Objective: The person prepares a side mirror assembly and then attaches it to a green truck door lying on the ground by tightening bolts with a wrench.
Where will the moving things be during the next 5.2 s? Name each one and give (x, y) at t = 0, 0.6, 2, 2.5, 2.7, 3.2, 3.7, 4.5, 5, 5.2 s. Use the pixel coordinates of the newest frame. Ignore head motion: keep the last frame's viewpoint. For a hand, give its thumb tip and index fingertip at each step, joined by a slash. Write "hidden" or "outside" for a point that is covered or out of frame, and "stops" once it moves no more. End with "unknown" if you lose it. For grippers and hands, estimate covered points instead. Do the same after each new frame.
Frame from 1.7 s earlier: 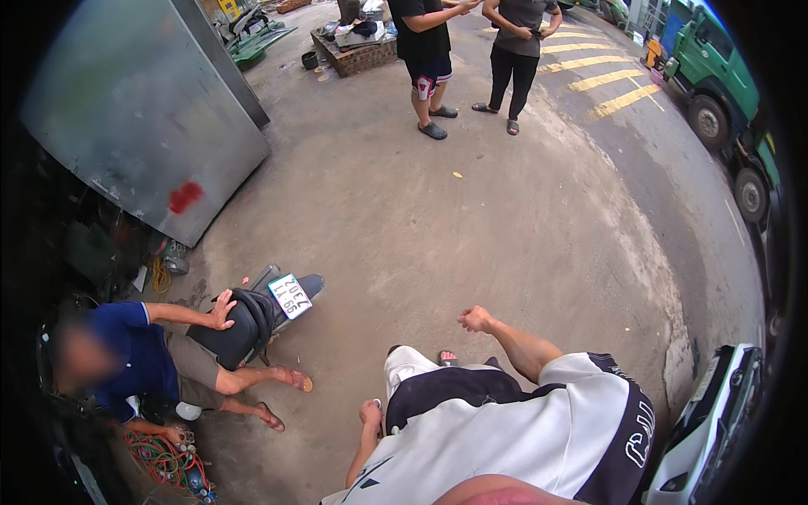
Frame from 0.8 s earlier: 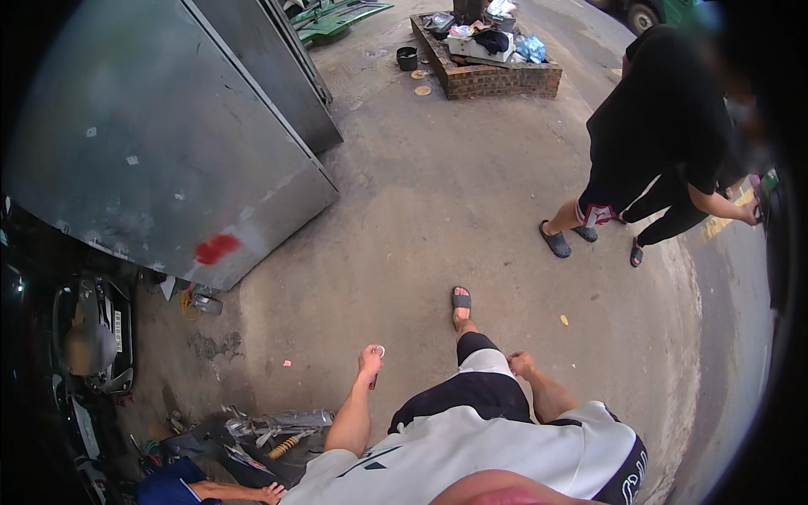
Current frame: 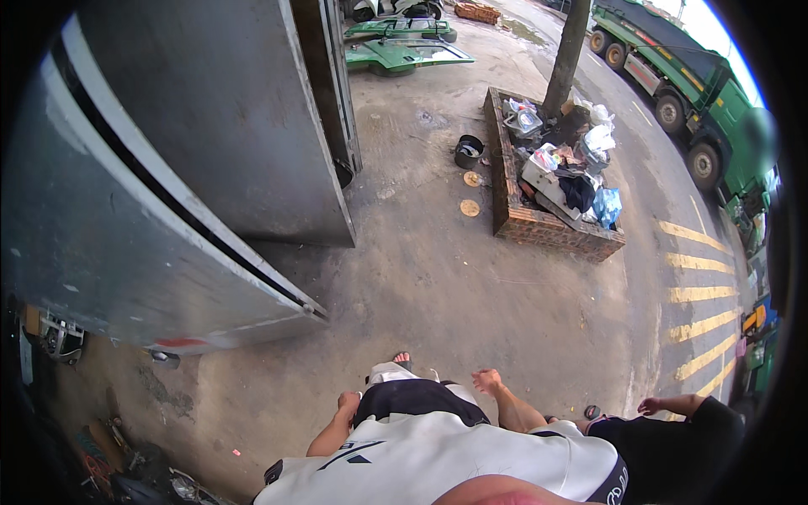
ratchet wrench with red and black handle: (340, 375) (364, 227) (401, 42) (376, 33) (381, 29) (420, 24) (459, 25) (492, 18) stops
small metal socket bit: hidden hidden hidden (368, 40) (368, 34) (417, 27) (458, 26) (488, 20) stops
left hand: (356, 396)/(356, 397) (371, 217)/(372, 220) (395, 42)/(396, 44) (366, 39)/(367, 40) (367, 32)/(367, 35) (416, 26)/(416, 28) (457, 25)/(457, 26) (487, 20)/(487, 21) stops
right hand: (469, 371)/(470, 374) (472, 243)/(471, 246) (397, 41)/(395, 43) (376, 31)/(375, 35) (380, 27)/(379, 31) (420, 22)/(418, 24) (461, 23)/(459, 25) (492, 17)/(489, 18) stops

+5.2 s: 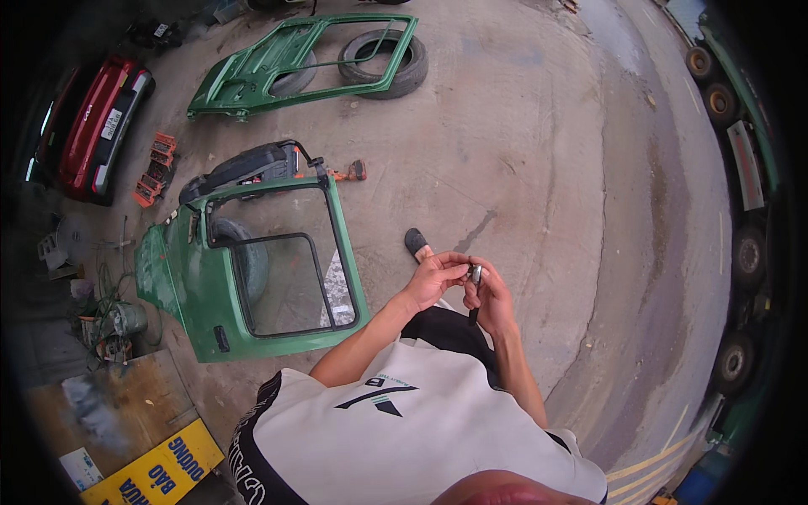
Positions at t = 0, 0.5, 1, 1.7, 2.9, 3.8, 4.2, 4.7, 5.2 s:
ratchet wrench with red and black handle: (475, 292) (433, 152) (412, 111) (410, 111) (338, 189) (326, 199) stops
small metal socket bit: (467, 271) (417, 142) (388, 126) (387, 114) hidden hidden hidden hidden hidden
left hand: (461, 264)/(467, 258) (412, 144)/(416, 140) (382, 129)/(382, 125) (386, 114)/(386, 118) (423, 196)/(418, 212) (428, 211)/(421, 225) (403, 218)/(401, 230) (357, 220)/(359, 226) (442, 146)/(443, 153)
right hand: (485, 268)/(469, 258) (429, 128)/(413, 132) (385, 106)/(374, 123) (388, 108)/(392, 126) (342, 192)/(344, 192) (334, 201)/(328, 199) (360, 198)/(359, 199) (354, 117)/(357, 122) (366, 88)/(370, 87)

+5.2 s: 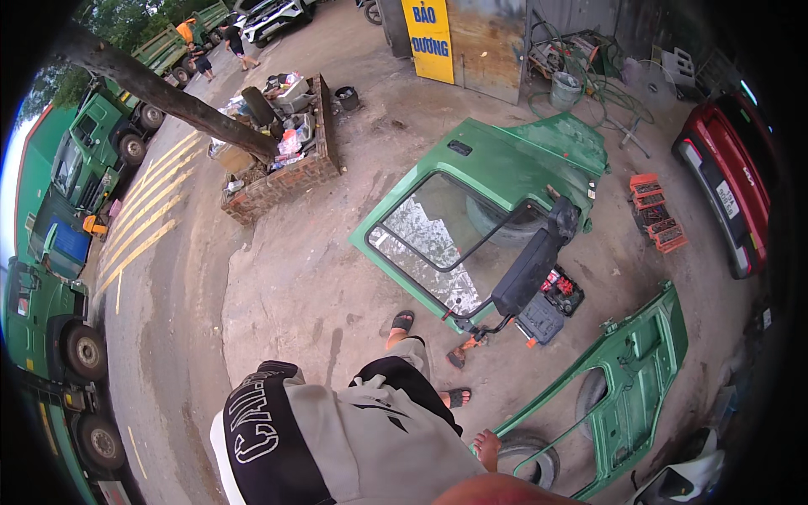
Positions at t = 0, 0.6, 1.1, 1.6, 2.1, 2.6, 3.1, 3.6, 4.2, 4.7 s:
left hand: (357, 394)/(357, 391) (356, 420)/(356, 416) (363, 410)/(364, 405) (379, 402)/(381, 397) (415, 373)/(416, 367) (432, 352)/(434, 345) (439, 367)/(442, 361) (387, 432)/(393, 428) (348, 500)/(355, 497) outside
right hand: (485, 429)/(481, 432) (482, 399)/(480, 398) (494, 432)/(492, 433) (479, 419)/(477, 420) (490, 413)/(485, 417) (477, 390)/(468, 391) (428, 433)/(419, 434) (463, 447)/(463, 445) (436, 488)/(436, 489) outside

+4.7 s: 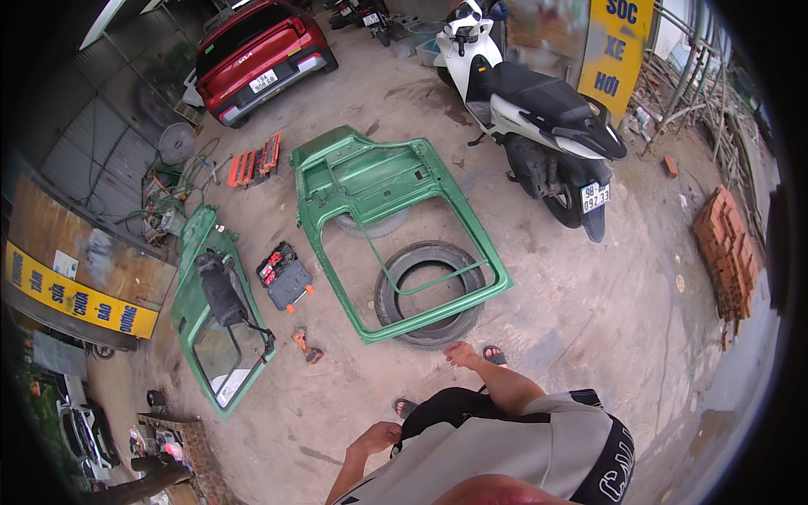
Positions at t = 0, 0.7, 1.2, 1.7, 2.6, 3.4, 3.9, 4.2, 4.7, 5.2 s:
left hand: (397, 439)/(400, 438) (439, 431)/(432, 430) (417, 441)/(415, 439) (387, 434)/(390, 435) (355, 459)/(362, 462) (243, 439)/(246, 439) (231, 412)/(234, 414) (224, 404)/(228, 406) (224, 403)/(226, 407) (237, 422)/(240, 423)
right hand: (442, 352)/(442, 353) (522, 351)/(523, 356) (485, 339)/(488, 340) (441, 375)/(450, 367) (316, 368)/(323, 367) (266, 374)/(270, 376) (280, 391)/(290, 389) (274, 386)/(284, 388) (247, 399)/(256, 398) (267, 402)/(271, 400)

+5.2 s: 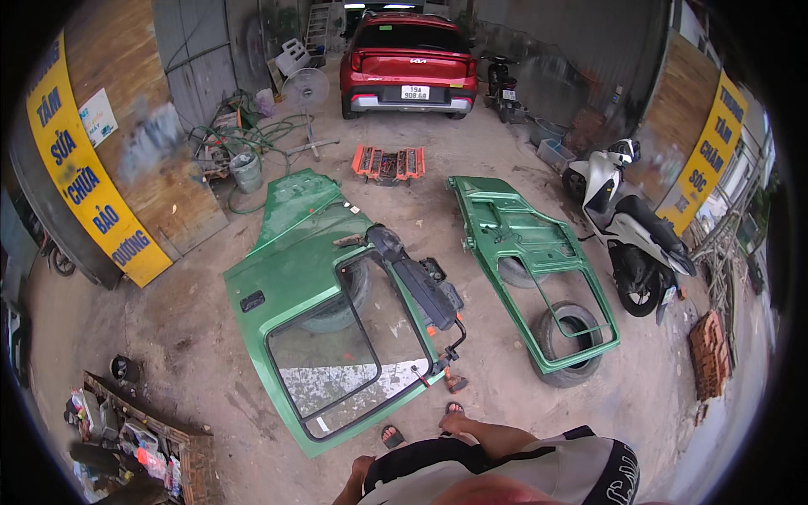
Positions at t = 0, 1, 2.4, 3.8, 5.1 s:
black side mirror assembly: (423, 289) (423, 289) (423, 289) (429, 316) (447, 339)
left hand: (377, 461)/(374, 462) (390, 444)/(388, 445) (391, 383)/(383, 376) (406, 369)/(399, 364) (399, 372)/(398, 368)
right hand: (446, 430)/(445, 428) (451, 418)/(449, 419) (438, 435)/(441, 434) (437, 337)/(432, 342) (454, 332)/(437, 338)

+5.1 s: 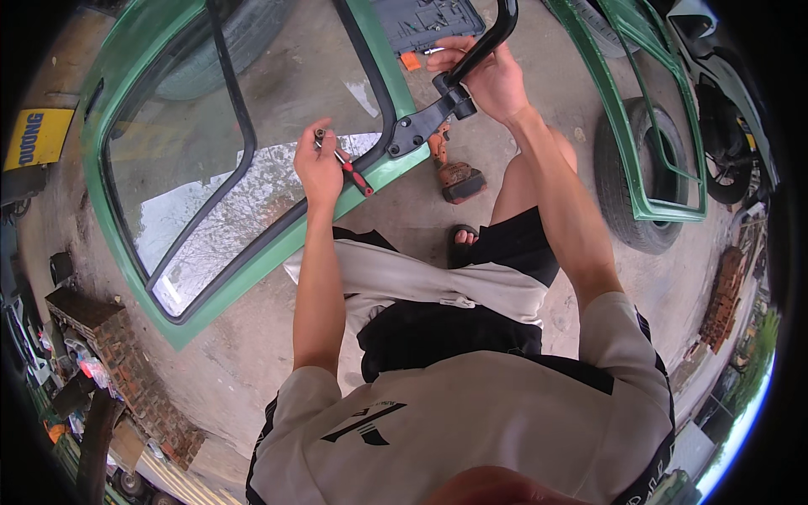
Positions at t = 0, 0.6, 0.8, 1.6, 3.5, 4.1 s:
ratchet wrench with red and black handle: (346, 165) (329, 182) (348, 175) (374, 174) (385, 117) (378, 123)
black side mirror assembly: (473, 53) (454, 70) (455, 73) (443, 76) (435, 83) (432, 84)
left hand: (331, 134)/(329, 123) (354, 149)/(352, 142) (385, 151)/(366, 136) (392, 150)/(376, 130) (390, 132)/(402, 109) (384, 123)/(396, 113)
right hand: (498, 31)/(441, 41) outside/(474, 20) outside/(491, 29) outside/(468, 14) outside/(471, 9) outside/(462, 10)

